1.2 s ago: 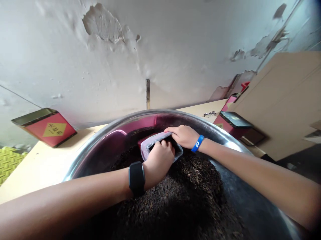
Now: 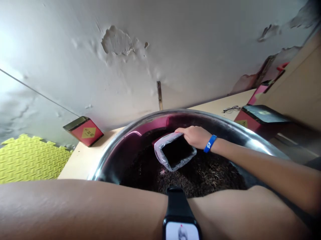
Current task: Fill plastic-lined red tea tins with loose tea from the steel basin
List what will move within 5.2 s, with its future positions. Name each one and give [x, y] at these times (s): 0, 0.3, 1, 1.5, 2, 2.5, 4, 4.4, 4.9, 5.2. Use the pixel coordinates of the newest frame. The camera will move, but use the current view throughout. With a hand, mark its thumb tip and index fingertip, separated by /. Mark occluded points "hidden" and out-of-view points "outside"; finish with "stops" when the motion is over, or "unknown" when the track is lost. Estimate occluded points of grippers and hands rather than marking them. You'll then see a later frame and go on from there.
red tea tin with plastic liner: [174, 151] [174, 152] [173, 152] [166, 146] [165, 142] [173, 151] [170, 146] stops
clear plastic liner bag: [175, 151] [175, 152] [173, 152] [165, 143] [164, 138] [173, 150] [170, 145] [172, 145] [169, 143] [169, 145]
right hand: [185, 134]/[175, 131] [184, 135]/[175, 133] [185, 135]/[175, 132] [181, 138]/[175, 139] [179, 133]/[173, 133] [178, 134]/[172, 134] [175, 133]/[173, 134] [174, 130]/[177, 136] [175, 131]/[176, 135] [177, 132]/[178, 136]

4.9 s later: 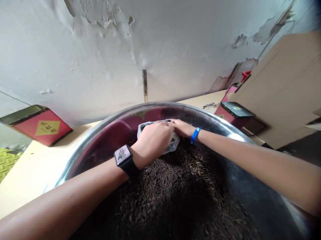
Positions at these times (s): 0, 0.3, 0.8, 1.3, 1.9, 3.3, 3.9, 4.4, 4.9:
red tea tin with plastic liner: [158, 138] [158, 140] [160, 140] [159, 142] [161, 142] [159, 143] [161, 144] [159, 144] [159, 145]
clear plastic liner bag: [158, 137] [158, 139] [160, 139] [159, 141] [161, 141] [159, 143] [161, 143] [159, 144] [159, 144]
left hand: [175, 132]/[171, 134] [216, 236]/[215, 199] outside/[201, 205] [197, 217]/[195, 208] [163, 138]/[163, 141] [196, 225]/[194, 209] [166, 144]/[165, 142] outside/[229, 224] outside/[220, 230]

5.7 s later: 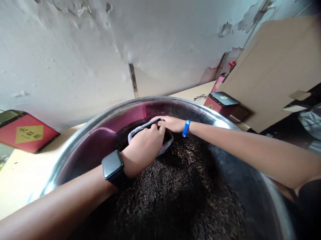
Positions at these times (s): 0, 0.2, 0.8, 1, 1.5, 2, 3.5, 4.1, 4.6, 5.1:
red tea tin with plastic liner: [151, 138] [152, 138] [151, 134] [151, 133] [150, 133] [150, 133] [148, 132] [148, 132] [148, 131] [146, 133]
clear plastic liner bag: [151, 137] [152, 137] [151, 132] [151, 131] [150, 131] [150, 131] [148, 129] [148, 129] [148, 127] [146, 131]
left hand: [162, 140]/[165, 129] [156, 136]/[159, 130] [153, 130]/[151, 134] [154, 128]/[149, 133] [156, 123]/[151, 130] [160, 120]/[155, 127] [155, 128]/[154, 130] [156, 129]/[156, 129] [156, 133]/[157, 132] outside/[203, 196]
right hand: [156, 124]/[150, 124] [155, 123]/[151, 124] [154, 119]/[154, 122] [154, 118]/[155, 121] [155, 118]/[155, 120] [154, 118]/[154, 120] [156, 117]/[155, 119] [156, 118]/[156, 120] [157, 117]/[156, 120] [156, 120]/[156, 121]

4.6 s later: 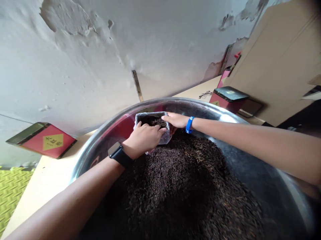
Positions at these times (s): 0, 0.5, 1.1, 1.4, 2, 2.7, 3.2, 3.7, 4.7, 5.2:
clear plastic liner bag: [153, 129] [151, 132] [152, 134] [152, 135] [154, 136] stops
left hand: [161, 133]/[162, 133] outside/[214, 195] [205, 229]/[206, 215] [191, 172]/[192, 160] [160, 121]/[158, 123] [162, 116]/[157, 122] [155, 120]/[161, 120] [160, 115]/[158, 124] [157, 123]/[158, 126] [160, 122]/[162, 123]

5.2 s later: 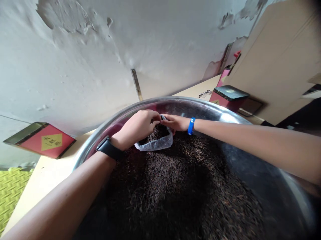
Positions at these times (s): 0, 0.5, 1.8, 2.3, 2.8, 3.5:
left hand: [160, 121]/[162, 123] [180, 143]/[187, 143] [183, 167]/[185, 157] [160, 127]/[159, 128] [158, 130]/[155, 135] [209, 205]/[213, 170]

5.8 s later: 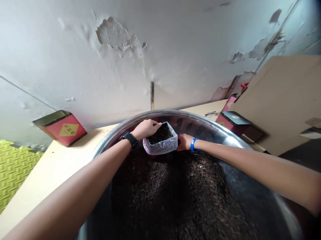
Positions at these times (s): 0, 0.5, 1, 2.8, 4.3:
clear plastic liner bag: [160, 139] [160, 139] [160, 140] [161, 135] [162, 125]
left hand: [163, 124]/[159, 130] [159, 123]/[161, 127] [149, 115]/[157, 122] unknown
right hand: [177, 150]/[175, 144] [176, 123]/[173, 119] [153, 127]/[150, 121] [178, 131]/[174, 132] [175, 116]/[172, 115]

